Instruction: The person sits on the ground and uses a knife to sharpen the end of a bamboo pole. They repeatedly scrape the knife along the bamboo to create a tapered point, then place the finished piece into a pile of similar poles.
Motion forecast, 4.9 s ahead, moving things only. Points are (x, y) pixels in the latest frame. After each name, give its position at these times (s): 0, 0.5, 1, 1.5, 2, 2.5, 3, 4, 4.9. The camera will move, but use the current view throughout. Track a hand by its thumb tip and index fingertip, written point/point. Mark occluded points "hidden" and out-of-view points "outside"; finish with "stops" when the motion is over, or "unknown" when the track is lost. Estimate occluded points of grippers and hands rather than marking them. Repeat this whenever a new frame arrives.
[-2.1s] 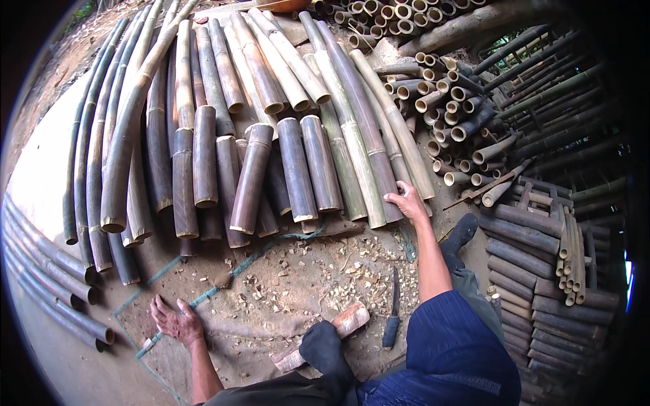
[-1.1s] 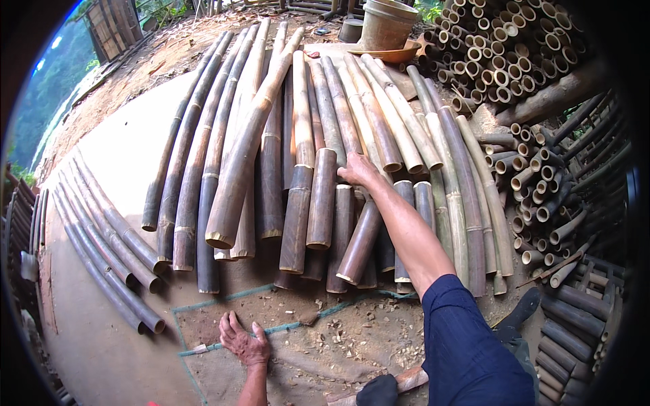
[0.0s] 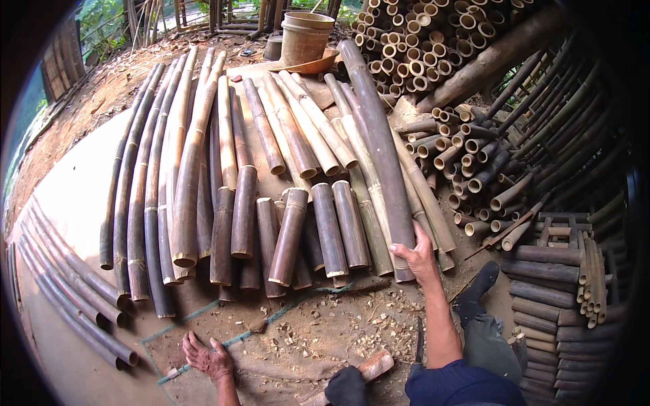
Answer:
gray and tan bamboo pole: (382, 147) (406, 183) (407, 185) (410, 185) (400, 177) stops
reddish-purple bamboo pole: (239, 130) (239, 130) (239, 130) (239, 130) (239, 130) (233, 136) (250, 141) stops
right hand: (394, 246)/(402, 218) (421, 249)/(433, 228) (419, 246)/(431, 229) (423, 248)/(430, 234) (354, 234)/(358, 219) (241, 177)/(248, 178) (275, 172)/(287, 163) (290, 164)/(306, 146) (425, 250)/(440, 228)

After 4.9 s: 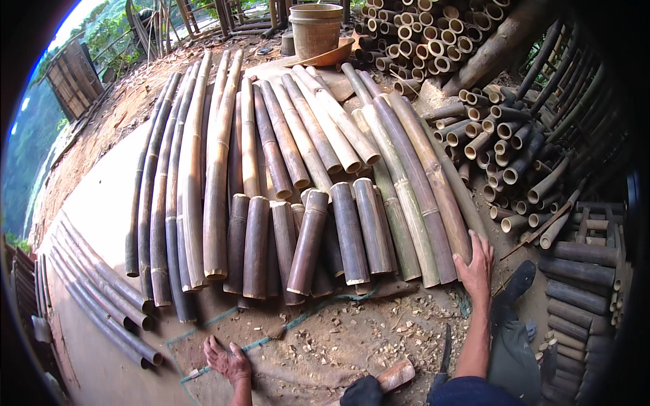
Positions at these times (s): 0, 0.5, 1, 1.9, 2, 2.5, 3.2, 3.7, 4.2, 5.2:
brown bamboo pole with a middle node: (312, 122) (311, 125) (309, 115) (432, 293) (446, 320) (330, 342) (284, 347) (276, 350) (277, 355) (276, 358)
long knife with dark handle: (445, 360) (445, 360) (445, 360) (445, 360) (445, 360) (445, 360) (449, 363) (425, 381) (421, 384) (430, 388)
left hand: (234, 346)/(211, 337) (239, 350)/(214, 341) (239, 349)/(214, 339) (228, 336)/(210, 330) (242, 332)/(227, 323) (288, 303)/(296, 304) (256, 329)/(247, 318) (247, 334)/(239, 322) (258, 336)/(253, 327) (253, 341)/(248, 332)
right hand: (456, 253)/(473, 227) (339, 160)/(337, 152) (349, 146)/(344, 149) (439, 394)/(439, 361) outside/(444, 375) (420, 374)/(419, 373) (426, 374)/(446, 363) (402, 394)/(411, 383) (401, 389)/(412, 385) (403, 394)/(415, 388)

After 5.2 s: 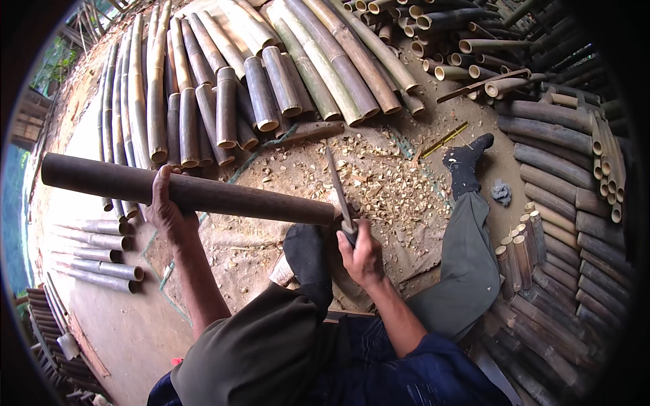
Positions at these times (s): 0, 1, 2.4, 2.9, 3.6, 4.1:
brown bamboo pole with a middle node: (189, 192) (185, 195) (186, 198) (189, 201) (185, 205) (181, 204)
long knife with dark handle: (340, 198) (331, 192) (332, 203) (340, 202) (335, 185) (352, 175)
left hand: (162, 170)/(163, 171) (159, 175)/(158, 170) (158, 183)/(154, 173) (163, 179)/(159, 177) (152, 190)/(154, 185) (152, 187)/(154, 183)

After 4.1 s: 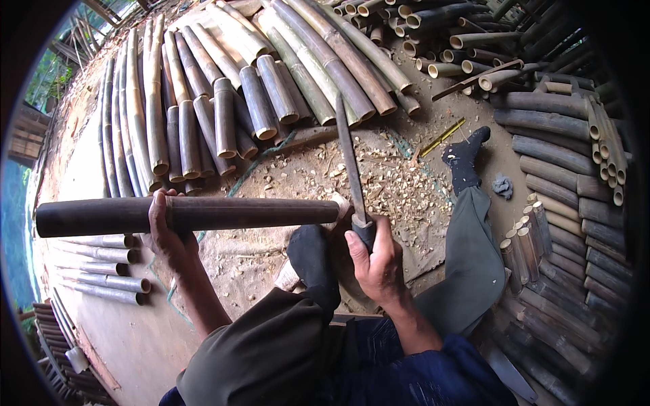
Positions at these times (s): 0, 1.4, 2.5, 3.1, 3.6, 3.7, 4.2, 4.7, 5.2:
brown bamboo pole with a middle node: (187, 213) (193, 225) (192, 216) (187, 222) (231, 200) (255, 188) (306, 180) (339, 125) (216, 110)
long knife with dark handle: (353, 178) (336, 194) (340, 204) (336, 196) (379, 198) (396, 195) (400, 199) (402, 200) (404, 193)
left hand: (158, 197)/(159, 192) (152, 207)/(155, 202) (153, 204)/(151, 195) (157, 217)/(146, 197) (162, 205)/(171, 193) (185, 201)/(197, 189) (292, 206)/(282, 182) (287, 187)/(277, 160) (245, 104)/(222, 79)
right hand: (352, 235)/(363, 223) (344, 239)/(358, 232) (349, 238)/(361, 232) (345, 236)/(357, 231) (370, 227)/(375, 230) (383, 222)/(385, 226) (384, 220)/(381, 228) (383, 223)/(380, 229) (385, 220)/(388, 223)

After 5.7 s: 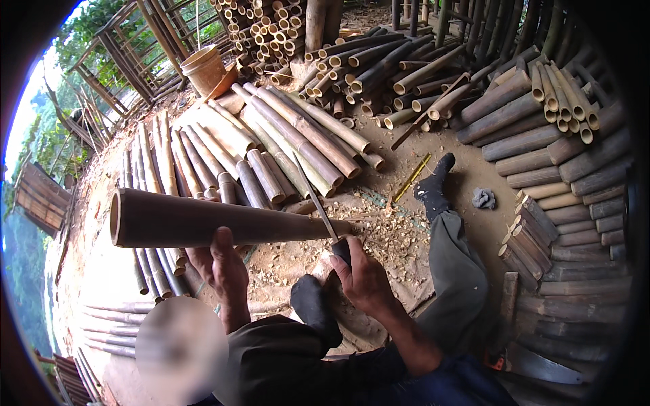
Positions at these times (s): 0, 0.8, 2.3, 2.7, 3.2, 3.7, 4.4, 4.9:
brown bamboo pole with a middle node: (234, 223) (229, 226) (233, 237) (232, 251) (219, 265) (214, 256) (211, 267) (204, 260)
long knife with dark handle: (323, 213) (316, 211) (391, 235) (370, 240) (319, 248) (333, 250) (320, 253) (309, 242)
left hand: (218, 233)/(196, 204) (240, 245)/(208, 208) (221, 244)/(216, 228) (199, 237)/(205, 239) (214, 252)/(209, 254) (221, 244)/(213, 244) (205, 252)/(200, 253) (211, 247)/(201, 246)
right hand: (336, 257)/(346, 240) (328, 251)/(343, 244) (387, 263)/(397, 264) (370, 271)/(380, 266) (330, 280)/(341, 273) (331, 279)/(341, 269) (332, 283)/(343, 278) (321, 280)/(334, 274)

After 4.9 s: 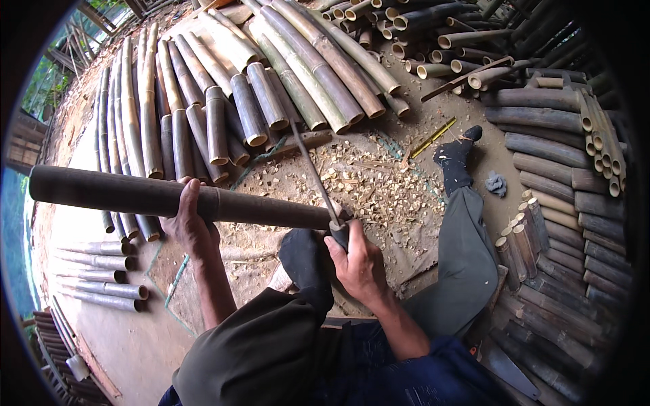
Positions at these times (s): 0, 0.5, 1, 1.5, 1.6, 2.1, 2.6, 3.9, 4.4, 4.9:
brown bamboo pole with a middle node: (183, 201) (186, 199) (188, 205) (180, 200) (178, 205) (188, 219) (188, 212) stops
long knife with dark handle: (322, 190) (350, 203) (335, 205) (336, 208) (332, 198) (333, 195) (331, 191) (332, 190) (344, 203) (345, 200)
left hand: (194, 183)/(180, 181) (203, 191)/(182, 176) (185, 186)/(176, 185) (193, 183)/(177, 178) (188, 191)/(171, 183) (178, 201)/(172, 200) (187, 194)/(178, 193) (185, 194)/(173, 190) (192, 205)/(171, 185) (182, 188)/(171, 187)
right hand: (330, 240)/(345, 235) (342, 240)/(354, 235) (336, 241)/(349, 236) (341, 235)/(355, 234) (336, 237)/(350, 235) (339, 243)/(354, 237) (337, 245)/(351, 233) (336, 240)/(351, 232) (342, 242)/(352, 236) (344, 240)/(355, 232)

